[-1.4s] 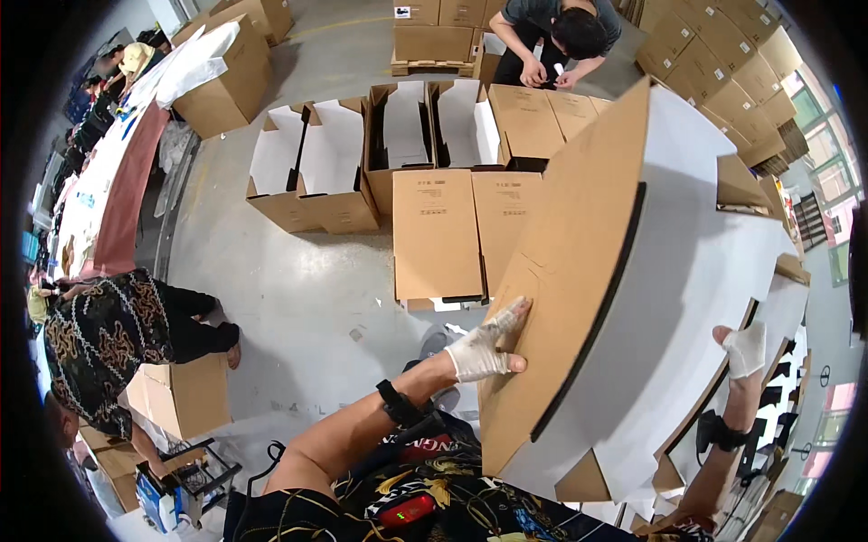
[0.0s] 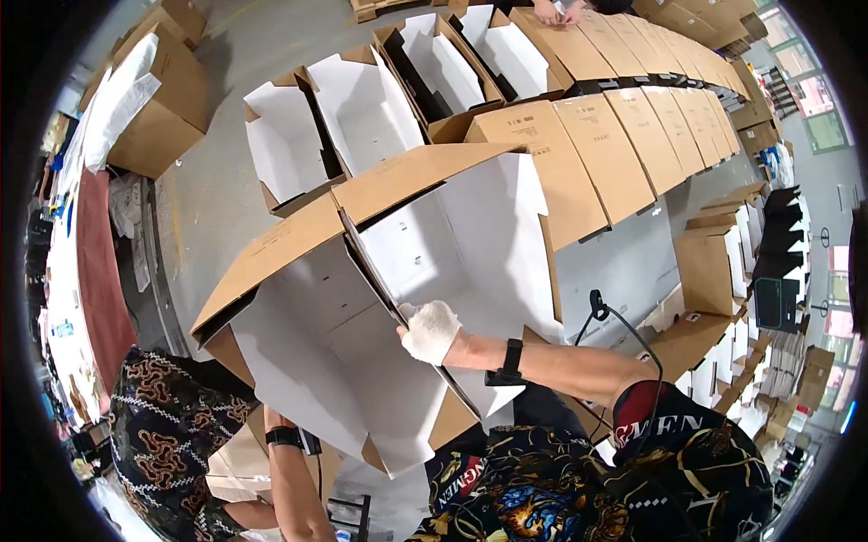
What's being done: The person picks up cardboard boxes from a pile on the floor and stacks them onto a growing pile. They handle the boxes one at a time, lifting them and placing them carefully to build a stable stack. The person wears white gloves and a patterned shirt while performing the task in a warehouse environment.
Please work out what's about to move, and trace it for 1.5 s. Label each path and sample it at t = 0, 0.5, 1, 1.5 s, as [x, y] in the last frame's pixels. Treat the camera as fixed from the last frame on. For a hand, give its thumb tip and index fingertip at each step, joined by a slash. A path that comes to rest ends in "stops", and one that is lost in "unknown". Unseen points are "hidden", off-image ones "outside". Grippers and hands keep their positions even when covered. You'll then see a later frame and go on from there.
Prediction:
brown cardboard box with white interior: [332, 346] [366, 296] [378, 286] [373, 259]
brown cardboard box with white interior: [458, 257] [454, 236] [464, 240] [463, 214]
left hand: [272, 374]/[286, 369] [314, 339]/[330, 332] [335, 306]/[328, 300] [337, 273]/[329, 269]
right hand: [401, 331]/[408, 321] [455, 357]/[454, 343] [471, 326]/[467, 323] [469, 298]/[471, 298]

